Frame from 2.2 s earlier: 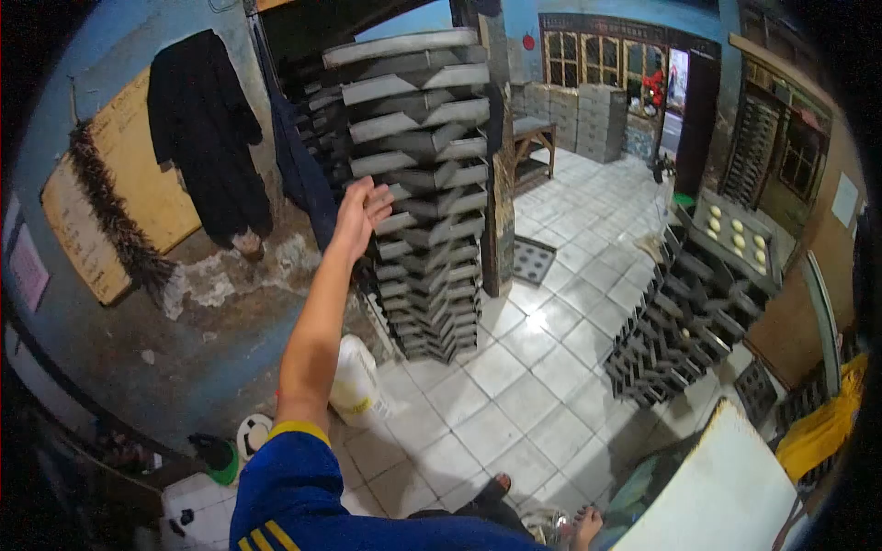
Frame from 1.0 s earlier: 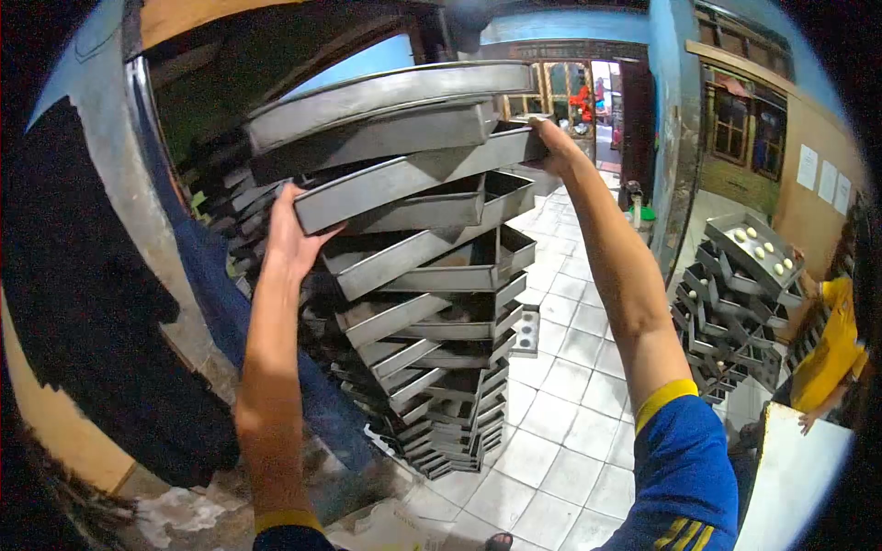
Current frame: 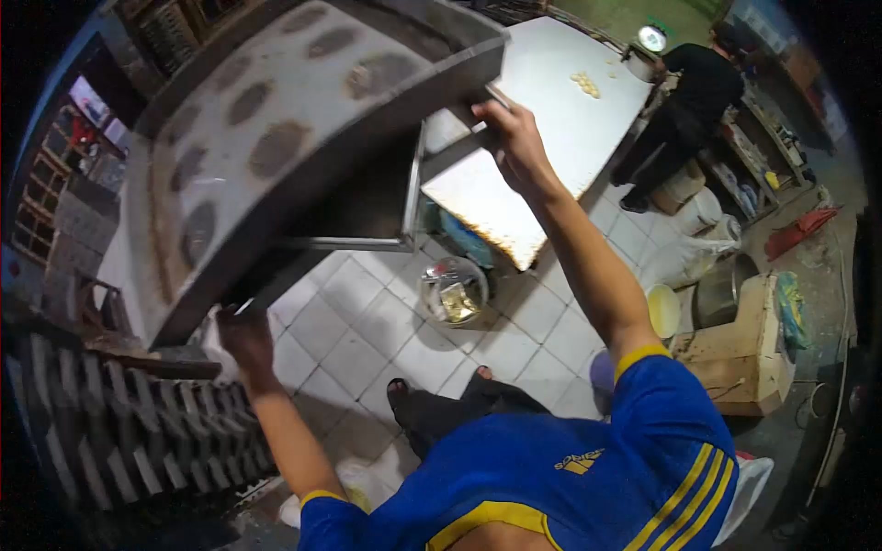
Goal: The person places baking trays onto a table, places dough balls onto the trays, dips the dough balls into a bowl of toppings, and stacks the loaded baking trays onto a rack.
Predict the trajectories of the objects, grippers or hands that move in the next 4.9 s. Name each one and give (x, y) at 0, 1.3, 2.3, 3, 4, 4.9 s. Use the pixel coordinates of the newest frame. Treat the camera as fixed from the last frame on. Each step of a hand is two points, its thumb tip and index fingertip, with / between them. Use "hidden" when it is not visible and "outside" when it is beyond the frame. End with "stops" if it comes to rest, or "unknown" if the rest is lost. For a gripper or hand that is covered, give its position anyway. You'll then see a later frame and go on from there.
square metal baking tray with dark spots: (276, 124) (475, 153) (501, 64) (481, 26) hidden hidden
shiny square baking tray with faint spots: (351, 193) (500, 142) (499, 155) (477, 162) (489, 88) (344, 34)
square metal baking tray with brown spots: (345, 227) (494, 204) (466, 182) stops
left hand: (242, 305)/(236, 298) (466, 254)/(453, 254) (482, 128)/(455, 140) (554, 191)/(533, 196) (540, 105)/(530, 104) (596, 174)/(622, 181)
right hand: (483, 105)/(475, 85) (573, 141)/(566, 143) (573, 86)/(571, 85) (546, 62)/(537, 70) (567, 57)/(557, 65) (398, 75)/(324, 104)

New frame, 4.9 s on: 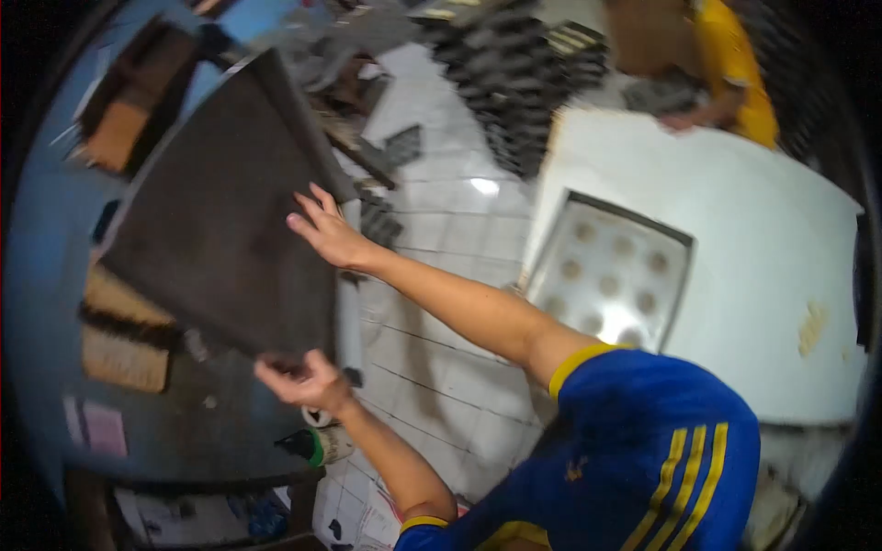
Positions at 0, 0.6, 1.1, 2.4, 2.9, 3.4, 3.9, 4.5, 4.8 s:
shiny square baking tray with faint spots: (234, 220) (724, 298) (759, 270) (741, 252) stops
dough ball: (803, 348) (803, 348) hidden (809, 330) (743, 238) (727, 231) stops
dough ball: (803, 332) (803, 332) hidden (808, 346) (770, 271) (757, 256) (744, 243) stops
dough ball: (811, 304) (811, 304) (811, 304) (811, 304) (811, 304) (811, 304) (811, 304) (813, 302) (815, 279)
left hand: (307, 353)/(265, 351) (663, 300)/(662, 298) (717, 266)/(716, 256) (807, 337)/(814, 331) (753, 243)/(750, 229) (739, 238)/(739, 214) (743, 246)/(743, 226) (808, 306)/(814, 304) (812, 284)/(819, 273)
right hand: (292, 222)/(301, 196) (790, 357)/(791, 348) (811, 303)/(810, 296) (806, 341)/(814, 338) (773, 271)/(774, 264) (743, 247)/(747, 223) (750, 236)/(751, 222) (812, 323)/(819, 314) (815, 307)/(816, 303)

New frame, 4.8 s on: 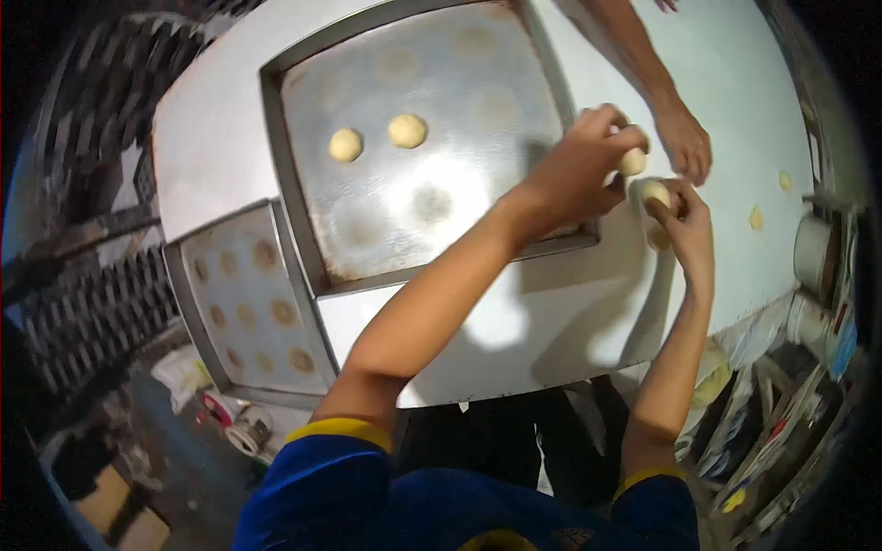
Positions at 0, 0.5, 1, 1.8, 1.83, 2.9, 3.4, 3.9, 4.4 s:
dough ball: (631, 160) (354, 222) stops
dough ball: (656, 194) (427, 208) (414, 212) (428, 208) stops
dough ball: (671, 212) (671, 212) (671, 212) (677, 223) (677, 224) (514, 192) stops
dough ball: (659, 238) (659, 238) (659, 238) (665, 244) (665, 244) (497, 111) (496, 109) (490, 121) (497, 105)
left hand: (619, 180)/(639, 150) (352, 241)/(352, 202) (362, 225)/(342, 177) (674, 229)/(690, 233) (673, 229)/(687, 232) (513, 222)/(522, 176) (533, 222)/(548, 168) (528, 231)/(545, 187) (610, 342)/(636, 323)
right hand: (650, 204)/(657, 186) (424, 230)/(411, 191) (390, 218)/(378, 174) (651, 243)/(681, 247) (652, 241)/(682, 246) (500, 122)/(490, 88) (481, 69)/(471, 60) (471, 126)/(467, 84) (736, 197)/(740, 190)

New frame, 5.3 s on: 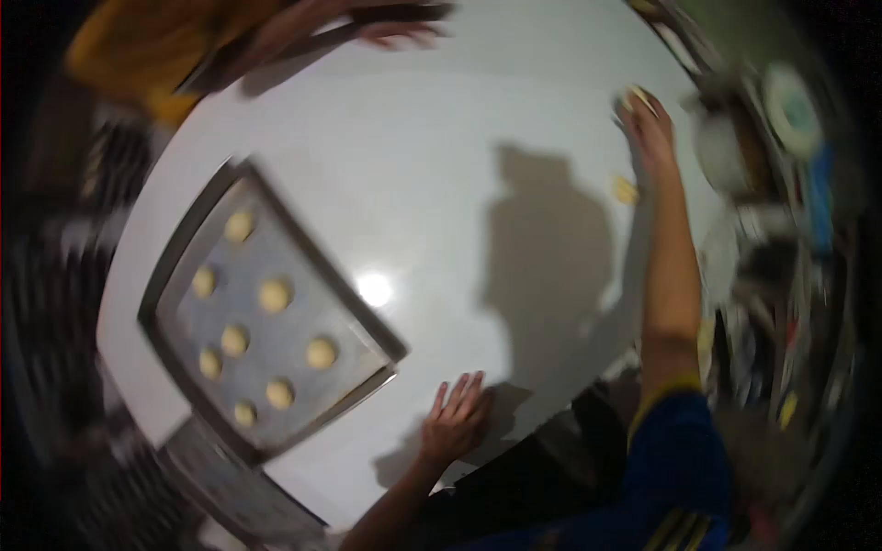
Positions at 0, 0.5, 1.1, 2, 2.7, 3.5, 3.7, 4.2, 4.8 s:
square metal baking tray with brown spots: (234, 493) (234, 493) (234, 493) (234, 493) (227, 526) hidden hidden hidden hidden
dough ball: (635, 99) (166, 328) (166, 338) (143, 459) hidden hidden hidden hidden hidden
left hand: (486, 419)/(490, 391) (476, 431)/(472, 404) (341, 540)/(342, 537) outside outside outside outside outside (191, 540)/(194, 537)
right hand: (633, 98)/(631, 90) (164, 340)/(161, 322) (152, 344)/(155, 313) (316, 550)/(323, 533) outside unknown

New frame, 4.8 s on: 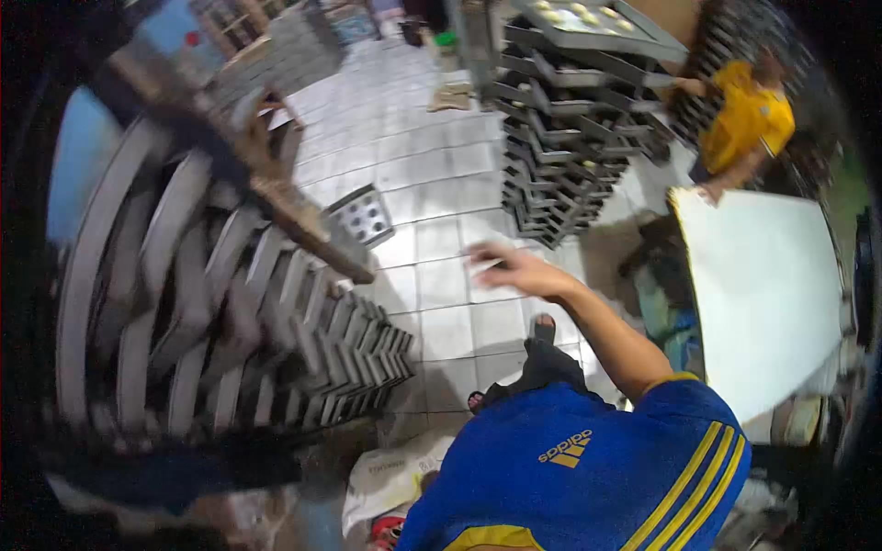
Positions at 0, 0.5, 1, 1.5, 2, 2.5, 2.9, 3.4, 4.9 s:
shiny square baking tray with faint spots: (586, 21) (586, 21) (586, 21) (586, 21) (586, 21) (586, 21) (586, 21) (586, 21) (462, 10)
stack of dough-filled baking trays: (572, 131) (572, 131) (572, 131) (595, 107) (601, 109) (575, 92) (578, 92) (578, 92) (493, 57)
left hand: (411, 456)/(411, 456) (503, 255)/(501, 257) (573, 141)/(582, 146) (555, 150)/(559, 156) (536, 153)/(538, 154) (552, 167)/(544, 174) (563, 122)/(553, 129) (548, 131)/(544, 132) (460, 84)/(447, 88)
right hand: (482, 284)/(470, 258) (717, 161)/(705, 157) (680, 92)/(681, 86) (662, 76)/(662, 66) (647, 96)/(643, 80) (596, 88)/(583, 63) (611, 96)/(608, 94) (618, 54)/(613, 51) (523, 24)/(527, 26)

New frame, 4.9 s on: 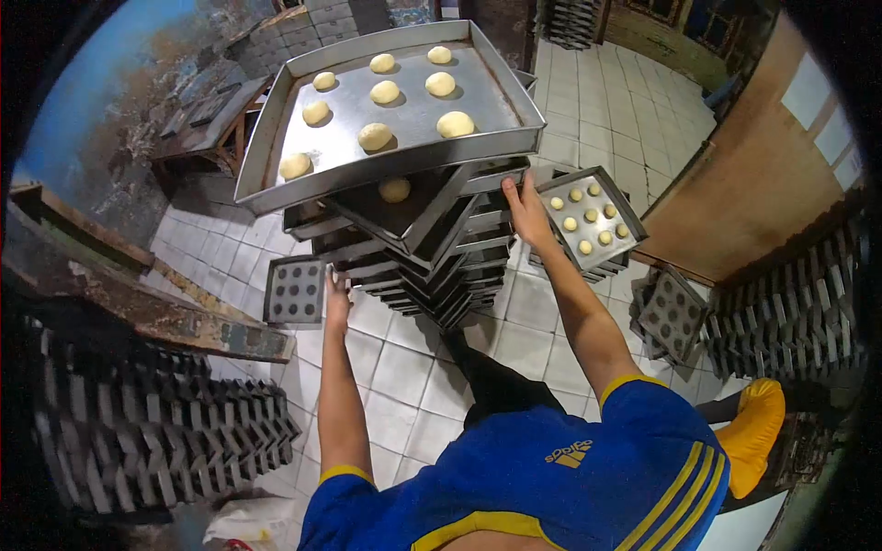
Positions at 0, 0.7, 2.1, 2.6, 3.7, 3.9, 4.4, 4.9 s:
shiny square baking tray with faint spots: (389, 110) (354, 58) hidden hidden hidden hidden hidden hidden
stack of dough-filled baking trays: (420, 234) (368, 150) hidden hidden hidden hidden hidden hidden
left hand: (342, 276)/(331, 266) (233, 195)/(238, 188) (418, 535)/(428, 533) outside outside outside outside outside
right hand: (506, 181)/(530, 170) (477, 109)/(481, 106) outside outside outside outside outside outside

